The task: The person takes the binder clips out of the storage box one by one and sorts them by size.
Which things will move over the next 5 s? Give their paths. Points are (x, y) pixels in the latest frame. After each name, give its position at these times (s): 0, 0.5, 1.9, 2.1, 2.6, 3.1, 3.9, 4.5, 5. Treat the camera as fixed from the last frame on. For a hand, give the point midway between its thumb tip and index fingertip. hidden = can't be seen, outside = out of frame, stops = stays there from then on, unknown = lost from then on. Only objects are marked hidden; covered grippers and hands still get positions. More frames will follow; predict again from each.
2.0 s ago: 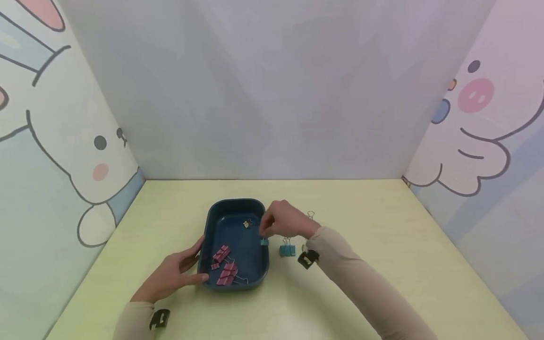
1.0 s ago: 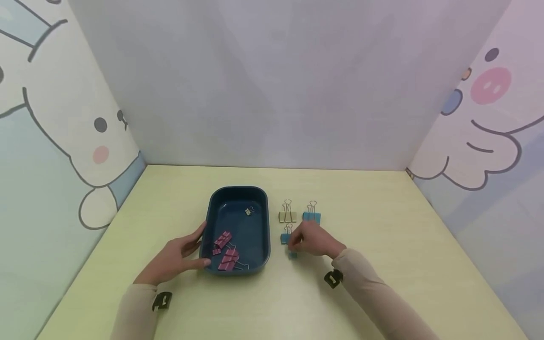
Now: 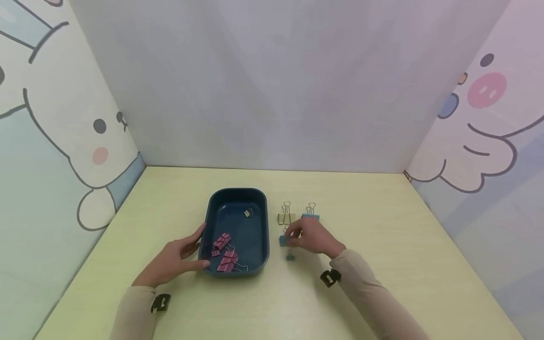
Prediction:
large pink binder clip: (228, 262) (228, 262) (223, 261) (226, 262) (232, 255) (242, 247) (293, 229) (328, 226) (334, 224)
right hand: (287, 245) (265, 236) (230, 264) (231, 260) (237, 245) (248, 235) (301, 218) (334, 216) (339, 216)

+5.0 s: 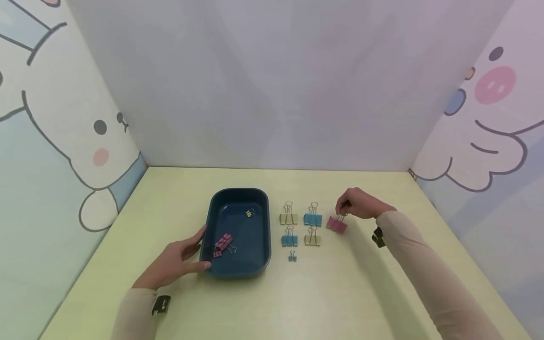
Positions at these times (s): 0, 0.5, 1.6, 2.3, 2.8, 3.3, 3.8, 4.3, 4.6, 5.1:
right hand: (342, 216) (339, 209) (306, 210) (245, 227) (217, 242) (219, 253) (219, 243) (222, 239) (223, 236) (225, 228)

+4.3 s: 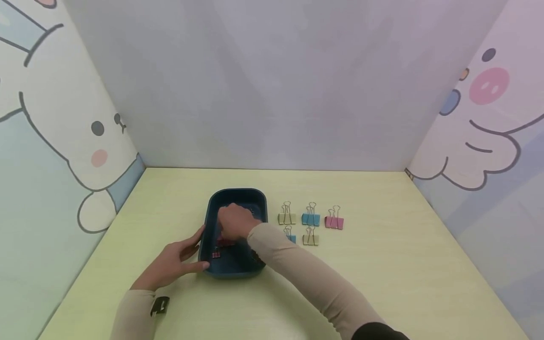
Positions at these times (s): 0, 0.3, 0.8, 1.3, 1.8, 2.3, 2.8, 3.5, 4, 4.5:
medium pink binder clip: (226, 242) (225, 240) (226, 233) (246, 227) (263, 229) (292, 242) (308, 251) (311, 258) (310, 258) (318, 257)
right hand: (220, 238) (221, 235) (223, 228) (243, 220) (266, 219) (293, 232) (308, 242) (313, 250) (313, 250) (324, 249)

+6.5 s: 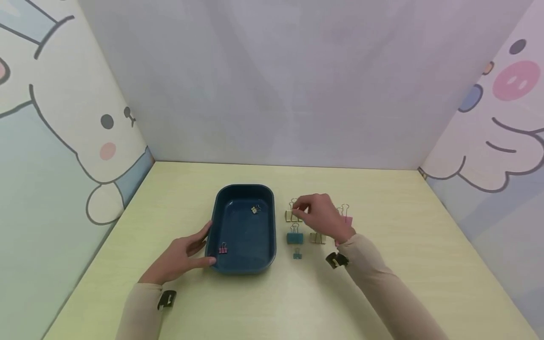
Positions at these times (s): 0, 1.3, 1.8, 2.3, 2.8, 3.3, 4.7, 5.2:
small pink binder clip: (223, 249) (223, 249) (223, 246) (223, 242) (223, 238) (234, 233) (311, 251) (314, 253)
right hand: (293, 215) (218, 246) (217, 246) (217, 246) (218, 237) (229, 229) (311, 251) (316, 250)

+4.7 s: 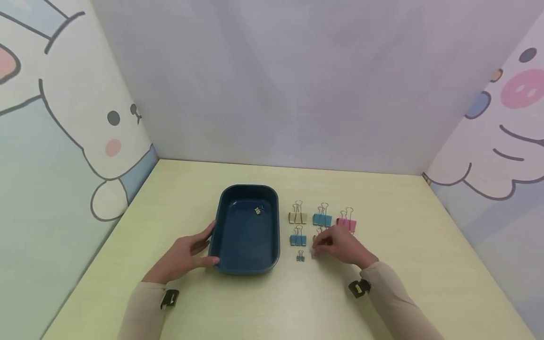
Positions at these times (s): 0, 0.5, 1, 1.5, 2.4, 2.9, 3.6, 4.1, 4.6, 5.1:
small yellow binder clip: (258, 210) (258, 210) (258, 210) (258, 210) (258, 210) (258, 210) (253, 212) (250, 214) (244, 216) (263, 232)
right hand: (314, 253) (319, 252) (313, 241) (295, 230) (252, 194) (253, 200) (255, 211) (251, 208) (244, 213) (262, 230)

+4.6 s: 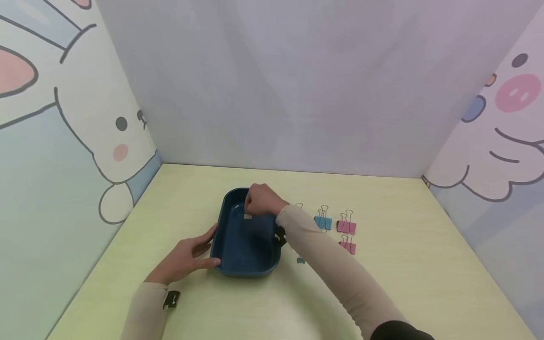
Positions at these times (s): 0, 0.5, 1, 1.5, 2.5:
small yellow binder clip: (247, 216) (266, 232) (297, 243) (338, 257) (348, 263)
right hand: (247, 214) (265, 231) (296, 244) (340, 256) (349, 264)

